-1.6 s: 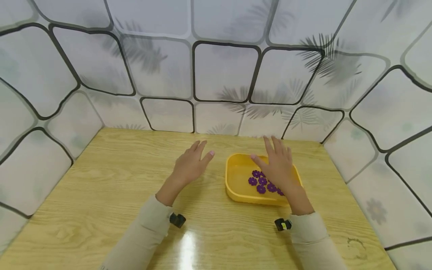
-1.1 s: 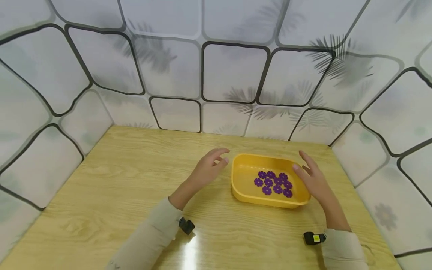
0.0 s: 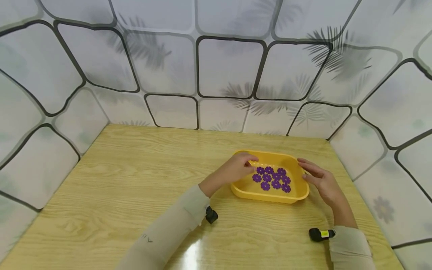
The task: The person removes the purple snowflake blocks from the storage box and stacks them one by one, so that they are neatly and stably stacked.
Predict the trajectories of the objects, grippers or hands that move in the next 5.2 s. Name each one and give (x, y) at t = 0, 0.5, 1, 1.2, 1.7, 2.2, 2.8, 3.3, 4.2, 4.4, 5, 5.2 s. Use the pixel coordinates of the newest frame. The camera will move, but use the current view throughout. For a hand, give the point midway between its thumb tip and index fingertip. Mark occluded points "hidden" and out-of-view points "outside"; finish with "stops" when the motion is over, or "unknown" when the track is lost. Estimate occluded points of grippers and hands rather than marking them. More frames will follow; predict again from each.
purple snowflake block: (257, 178) (257, 178) (259, 178) (259, 178) (259, 179) (260, 178) (263, 166) (247, 163) (195, 174) (193, 176) stops
left hand: (257, 165) (261, 174) (260, 177) (260, 178) (260, 180) (260, 181) (266, 169) (250, 166) (199, 176) (196, 177) (207, 170) (223, 165)

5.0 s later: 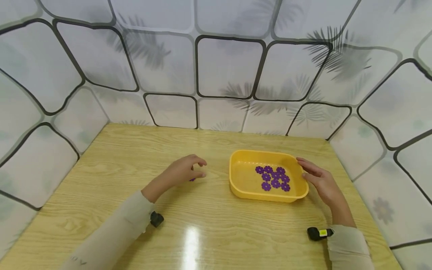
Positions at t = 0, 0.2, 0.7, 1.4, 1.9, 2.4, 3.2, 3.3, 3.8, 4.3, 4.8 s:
purple snowflake block: (266, 186) (266, 186) (266, 186) (266, 186) (265, 186) (266, 188) (270, 178) (268, 176) (251, 162) (219, 161) (195, 169)
left hand: (207, 170) (222, 165) (254, 172) (268, 187) (268, 188) (267, 188) (269, 180) (269, 178) (253, 164) (221, 163) (197, 171)

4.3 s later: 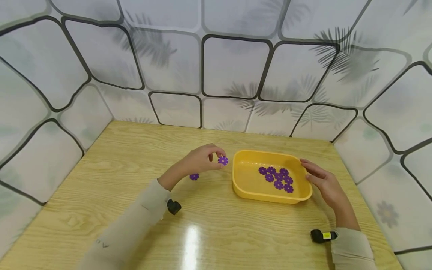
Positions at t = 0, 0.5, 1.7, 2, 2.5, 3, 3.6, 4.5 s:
purple snowflake block: (223, 160) (199, 169) (194, 176) stops
left hand: (224, 163) (200, 170) (196, 176) (209, 165) (250, 162) (267, 168) (266, 171) (265, 176)

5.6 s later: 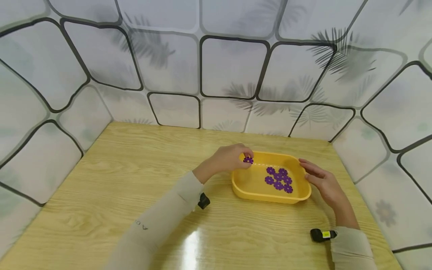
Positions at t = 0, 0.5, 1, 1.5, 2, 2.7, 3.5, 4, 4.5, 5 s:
purple snowflake block: (248, 160) (221, 161) (199, 168) (194, 173) stops
left hand: (252, 162) (225, 162) (203, 169) (197, 175) (197, 176) (241, 160) (271, 178) (272, 182) (271, 183) (272, 180)

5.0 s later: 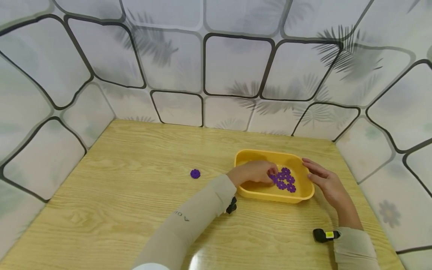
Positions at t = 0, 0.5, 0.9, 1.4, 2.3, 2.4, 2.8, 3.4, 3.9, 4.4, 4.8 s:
purple snowflake block: (274, 178) (268, 167) (236, 155) (204, 167) (196, 173) stops
left hand: (275, 179) (270, 169) (238, 157) (207, 168) (197, 175) (197, 174) (216, 161) (267, 175) (279, 187) (284, 189) (285, 190)

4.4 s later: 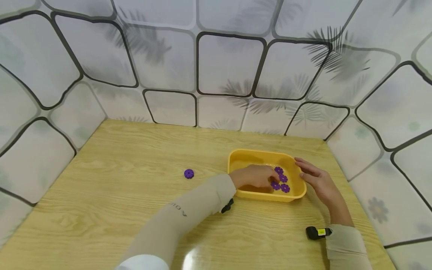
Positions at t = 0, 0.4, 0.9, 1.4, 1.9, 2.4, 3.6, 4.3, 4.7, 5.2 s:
purple snowflake block: (275, 185) (276, 186) (275, 186) (275, 182) (273, 170) (243, 161) (190, 170) (189, 172) stops
left hand: (276, 187) (277, 188) (277, 189) (277, 183) (275, 173) (246, 161) (192, 171) (191, 173) (208, 164) (268, 172)

